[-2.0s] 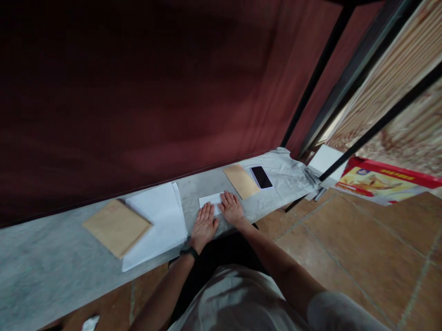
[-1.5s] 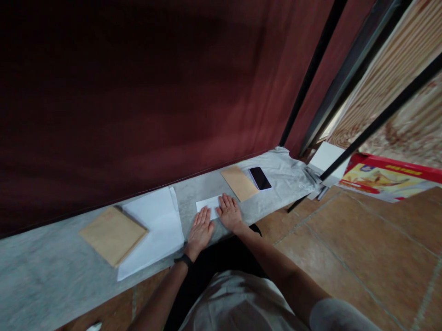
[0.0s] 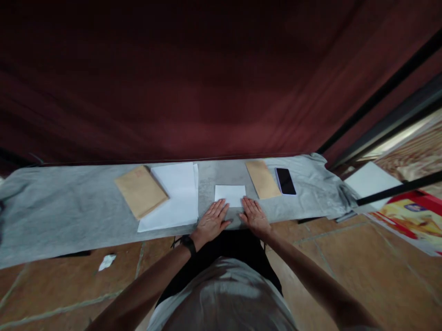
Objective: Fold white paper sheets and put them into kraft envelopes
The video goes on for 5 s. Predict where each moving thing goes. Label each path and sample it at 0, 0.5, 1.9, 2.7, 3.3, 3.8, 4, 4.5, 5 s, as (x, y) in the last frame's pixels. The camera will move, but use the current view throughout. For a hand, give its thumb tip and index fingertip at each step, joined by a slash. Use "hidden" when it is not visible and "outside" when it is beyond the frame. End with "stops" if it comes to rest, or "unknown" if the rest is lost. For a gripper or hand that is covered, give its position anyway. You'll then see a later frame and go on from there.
left hand: (229, 222)/(229, 207) (218, 209)/(229, 204) (218, 197)/(218, 189) (234, 209)/(227, 195) (231, 207)/(229, 194) (230, 210)/(229, 197) (230, 213)/(228, 199) (226, 220)/(220, 202) (224, 221)/(222, 205)
right hand: (241, 215)/(242, 201) (239, 211)/(237, 201) (234, 200)/(234, 189) (234, 204)/(235, 193) (237, 205)/(239, 193) (233, 208)/(233, 197) (235, 208)/(237, 196) (235, 209)/(241, 196) (235, 208)/(241, 195)

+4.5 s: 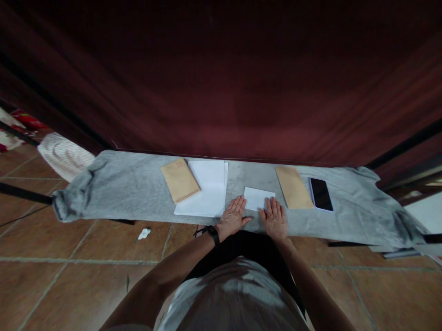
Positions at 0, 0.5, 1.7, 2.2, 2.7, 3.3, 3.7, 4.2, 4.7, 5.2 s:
left hand: (250, 220)/(246, 201) (249, 220)/(248, 204) (251, 201)/(250, 190) (253, 201)/(251, 189) (255, 201)/(251, 188) (256, 201)/(252, 189) (263, 218)/(264, 204) (260, 213)/(258, 200) (256, 201)/(252, 189) (253, 202)/(248, 190)
right hand: (261, 211)/(268, 199) (261, 210)/(268, 199) (260, 202)/(264, 192) (257, 204)/(260, 195) (266, 214)/(273, 202) (266, 224)/(270, 210) (265, 224)/(270, 210) (266, 224)/(270, 209) (266, 224)/(271, 209) (263, 213)/(267, 202)

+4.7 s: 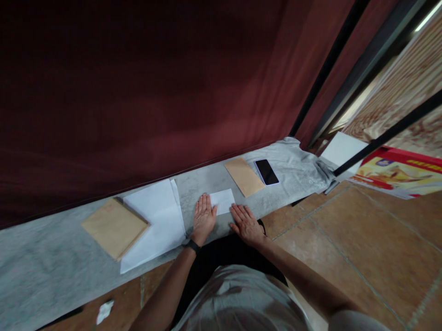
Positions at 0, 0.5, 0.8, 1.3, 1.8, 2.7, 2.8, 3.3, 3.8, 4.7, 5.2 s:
left hand: (215, 208)/(209, 197) (213, 211)/(205, 200) (212, 218)/(209, 206) (206, 218)/(215, 209) (206, 205)/(204, 206) (204, 208)/(202, 198) (214, 213)/(212, 201) (220, 226)/(211, 211) (223, 225)/(221, 212) (218, 209)/(216, 197) (216, 212)/(206, 201)
right hand: (231, 225)/(230, 209) (226, 216)/(226, 203) (227, 216)/(226, 203) (226, 216)/(225, 204) (233, 198)/(231, 201) (222, 216)/(219, 205) (223, 216)/(219, 205) (229, 221)/(225, 208) (230, 219)/(226, 207) (222, 207)/(220, 196) (223, 205)/(224, 193)

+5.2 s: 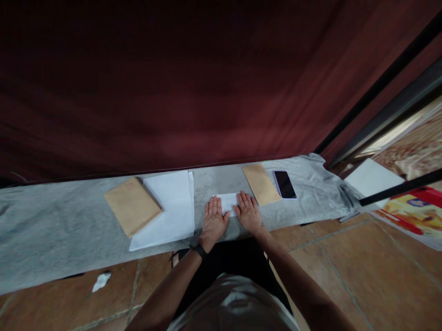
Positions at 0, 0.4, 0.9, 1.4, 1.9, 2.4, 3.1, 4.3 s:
folded white paper sheet: (229, 205) (227, 207) (225, 211) (223, 212) (226, 207) stops
kraft envelope: (133, 206) (133, 206) (133, 206) (133, 206) (133, 206) (133, 206) (133, 206) (108, 216)
left hand: (228, 213)/(220, 199) (233, 233)/(232, 215) (235, 240)/(231, 216) (230, 241)/(226, 218) (230, 239)/(225, 221) (230, 241)/(226, 219) (227, 238)/(220, 218) (113, 224)/(113, 218)
right hand: (235, 207)/(238, 195) (236, 207)/(239, 195) (233, 229)/(233, 213) (240, 225)/(240, 210) (220, 212)/(215, 204) (221, 221)/(219, 208) (238, 225)/(240, 210) (238, 226)/(239, 211)

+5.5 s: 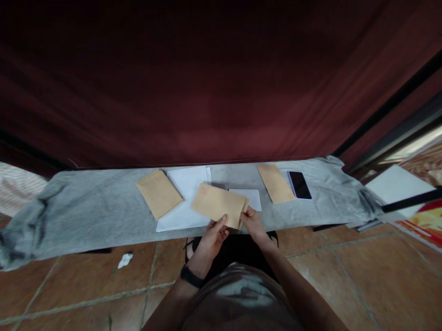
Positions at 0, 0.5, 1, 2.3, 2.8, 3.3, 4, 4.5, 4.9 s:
folded white paper sheet: (249, 198) (249, 198) (249, 198) (249, 198) (249, 198) (249, 198) (246, 199) (257, 193) (253, 202)
kraft envelope: (220, 205) (225, 213) (229, 214) (239, 228) (240, 231) (213, 209) stops
left hand: (227, 219)/(225, 219) (230, 230)/(236, 202) (229, 227)/(236, 203) (236, 243)/(250, 219) (233, 247)/(249, 225) (213, 222)/(222, 197) (214, 218)/(213, 193) stops
right hand: (236, 212)/(234, 210) (246, 219)/(240, 216) (249, 216)/(247, 215) unknown

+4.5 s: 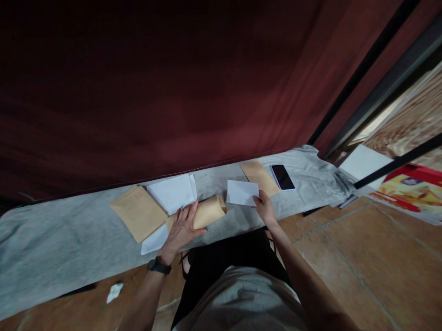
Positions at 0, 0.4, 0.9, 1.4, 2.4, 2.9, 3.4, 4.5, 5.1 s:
folded white paper sheet: (242, 193) (239, 204) (238, 202) (237, 202) (243, 198) (246, 200) hidden hidden hidden
kraft envelope: (197, 216) (197, 217) (201, 215) (211, 213) (217, 209) (221, 209) (227, 192) stops
left hand: (203, 227)/(197, 202) (203, 228)/(198, 202) (207, 227)/(201, 201) (214, 226)/(210, 199) (219, 223)/(219, 196) (220, 223)/(222, 196) (221, 209)/(209, 196) (238, 210)/(233, 208) (221, 209)/(218, 201)
right hand: (253, 197)/(252, 195) (252, 202)/(249, 202) (245, 204)/(244, 209) (238, 203)/(237, 209) (238, 207)/(239, 201) (237, 209)/(238, 209) (242, 200)/(241, 199) (244, 204)/(243, 204) (242, 212)/(236, 208)

